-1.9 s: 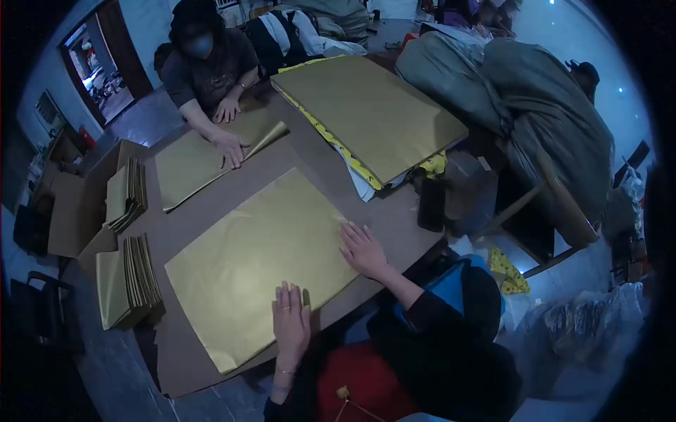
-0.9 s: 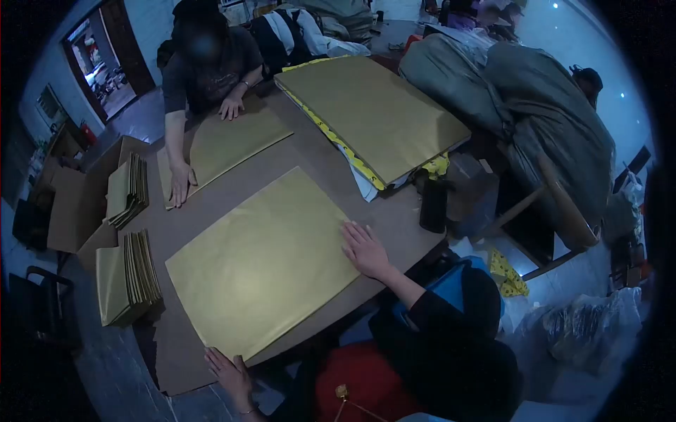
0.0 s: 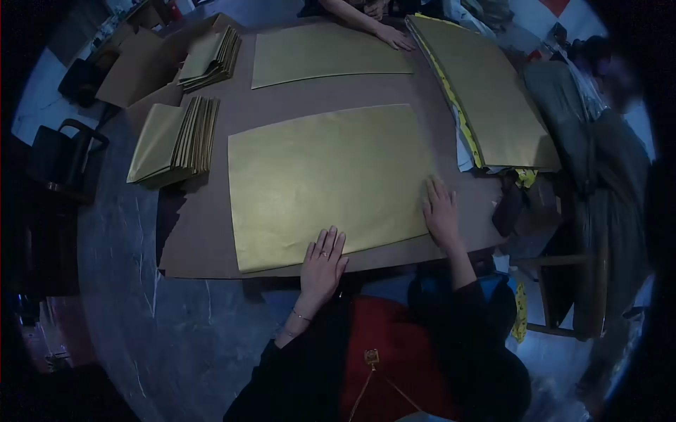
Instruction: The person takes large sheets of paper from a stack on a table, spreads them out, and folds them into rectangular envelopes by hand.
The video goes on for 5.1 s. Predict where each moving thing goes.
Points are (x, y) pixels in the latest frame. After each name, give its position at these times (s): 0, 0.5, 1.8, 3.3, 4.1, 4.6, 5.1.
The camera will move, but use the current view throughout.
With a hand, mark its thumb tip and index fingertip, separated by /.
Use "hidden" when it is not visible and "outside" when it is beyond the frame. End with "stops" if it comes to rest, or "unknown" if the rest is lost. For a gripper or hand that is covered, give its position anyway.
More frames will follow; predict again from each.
large gold paper sheet: (331, 186) (331, 186) (331, 186) (321, 183) (298, 185) stops
left hand: (346, 259)/(342, 235) (347, 259)/(342, 234) (344, 256)/(340, 232) (364, 275)/(361, 246) (286, 295)/(280, 281) (274, 279)/(262, 268) (274, 279)/(261, 267)
right hand: (427, 200)/(432, 181) (425, 199)/(434, 178) (456, 203)/(461, 199) (402, 192)/(404, 175) (269, 263)/(247, 240) (264, 263)/(243, 243) (260, 260)/(239, 243)

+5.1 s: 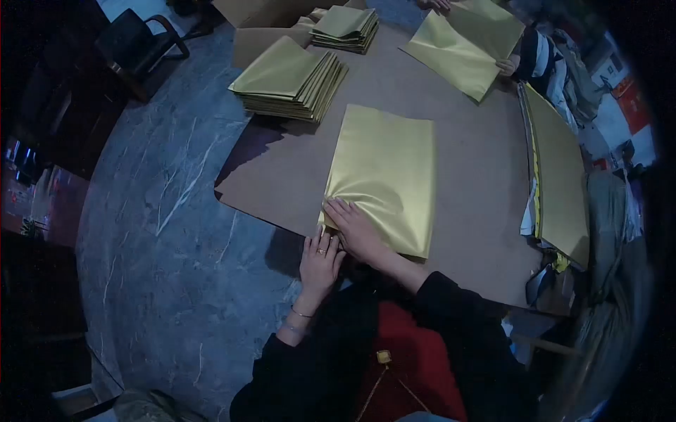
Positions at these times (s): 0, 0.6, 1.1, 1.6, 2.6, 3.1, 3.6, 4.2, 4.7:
left hand: (343, 253)/(335, 237) (343, 253)/(334, 236) (340, 253)/(332, 237) (318, 245)/(311, 227) (325, 235)/(319, 232) (325, 233)/(323, 224) stops
right hand: (337, 229)/(326, 204) (338, 233)/(326, 206) (332, 233)/(326, 206) (328, 236)/(327, 208) (330, 234)/(327, 208) (408, 188)/(414, 167) (423, 176)/(428, 158) (420, 179)/(424, 163) (419, 180)/(425, 163)

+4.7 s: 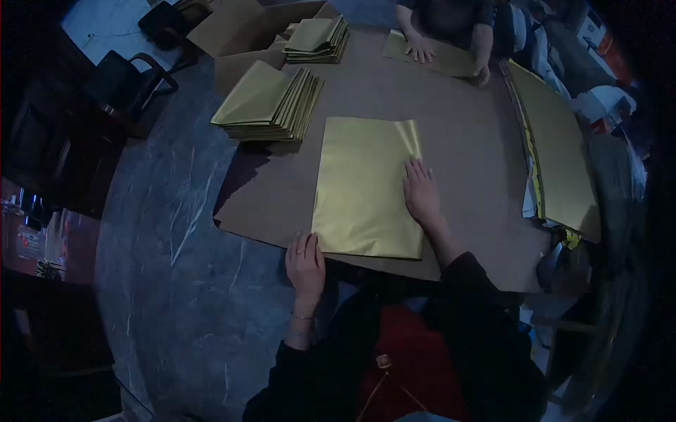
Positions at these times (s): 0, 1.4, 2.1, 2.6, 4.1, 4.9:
left hand: (317, 247)/(313, 236) (413, 252)/(398, 220) (413, 251)/(398, 216) (414, 201)/(418, 183) (414, 195)/(412, 175) (392, 280)/(378, 245)
right hand: (407, 180)/(410, 163) (411, 138)/(409, 121) (416, 222)/(417, 198) (416, 228)/(417, 204) (426, 246)/(425, 222) (416, 237)/(416, 214)

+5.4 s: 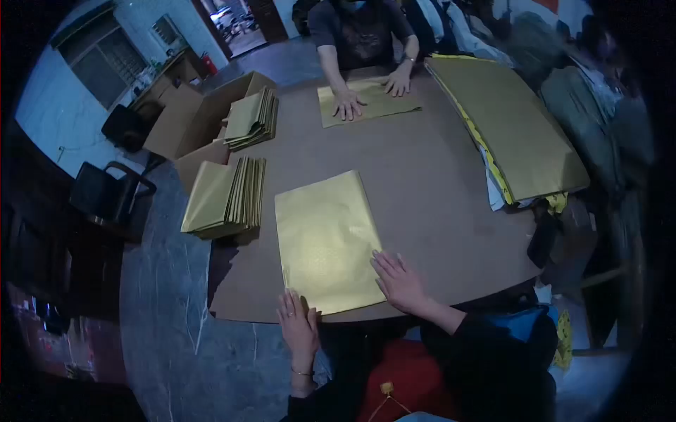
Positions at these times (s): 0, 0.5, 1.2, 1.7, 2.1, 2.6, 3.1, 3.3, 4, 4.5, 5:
large gold paper sheet: (331, 244) (331, 244) (319, 215) (358, 279) (376, 288) (376, 286) (381, 276) (381, 276) (381, 276) (379, 274) (370, 244)
left hand: (313, 309)/(293, 293) (338, 298)/(324, 279) (311, 294)/(281, 278) (308, 282)/(317, 263) (328, 319)/(344, 305) (332, 312)/(341, 288) (341, 307)/(351, 288) (342, 308)/(352, 287) (343, 307)/(352, 286) (345, 309)/(349, 285) (325, 275)/(326, 283)
right hand: (379, 281)/(376, 260) (378, 253)/(382, 232) (330, 195)/(323, 197) (419, 289)/(393, 297) (430, 300)/(414, 277) (431, 280)/(413, 265) (363, 228)/(360, 206) (335, 243)/(327, 223) (396, 210)/(394, 190) (444, 279)/(421, 264) (419, 242)/(426, 247)

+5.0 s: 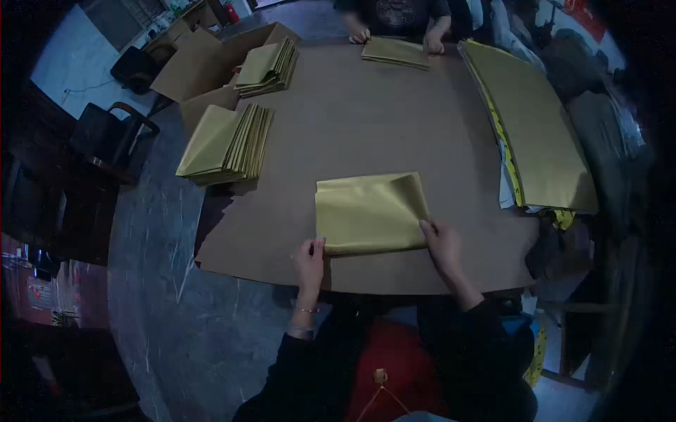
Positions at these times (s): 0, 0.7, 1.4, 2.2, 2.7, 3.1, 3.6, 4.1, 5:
left hand: (319, 238)/(318, 247) (330, 242)/(317, 238) (330, 241)/(317, 238) (343, 243)/(357, 225) (374, 234)/(368, 213) (376, 236)/(366, 209) (373, 235)/(366, 210) (377, 235)/(368, 207) (380, 222)/(376, 199)
right hand: (421, 223)/(427, 229) (422, 209)/(429, 214) (419, 207)/(429, 213) (415, 208)/(429, 210) (417, 209)/(432, 212) (422, 214)/(423, 209) (349, 217)/(350, 192) (389, 215)/(396, 190) (406, 193)/(414, 174)

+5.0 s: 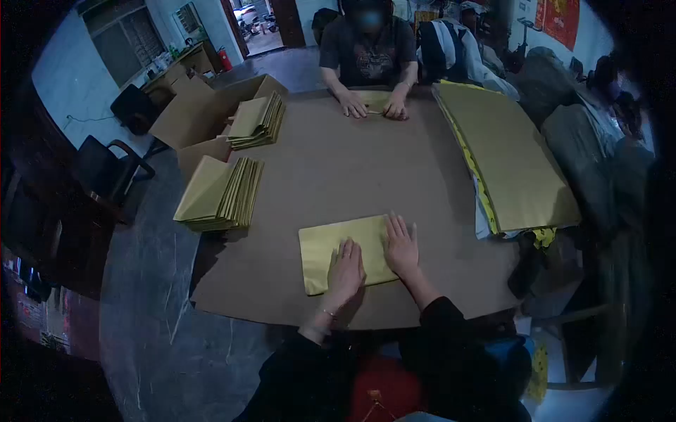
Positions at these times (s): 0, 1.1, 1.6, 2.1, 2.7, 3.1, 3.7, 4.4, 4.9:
large gold paper sheet: (354, 253) (354, 253) (354, 253) (354, 253) (354, 253) (354, 253) (353, 251) (373, 254) (368, 255)
left hand: (361, 263)/(356, 243) (321, 261)/(300, 245) (334, 272)/(317, 253) (335, 273)/(318, 253) (334, 271)/(316, 253) (334, 272)/(316, 253) (299, 273)/(287, 263) (333, 280)/(347, 278) (344, 289)/(349, 283)
right hand: (384, 236)/(390, 217) (384, 235)/(389, 218) (385, 235)/(390, 217) (332, 264)/(331, 242) (377, 254)/(378, 232) (382, 271)/(383, 245) (380, 281)/(374, 269) (403, 267)/(399, 264) (390, 290)/(391, 281)

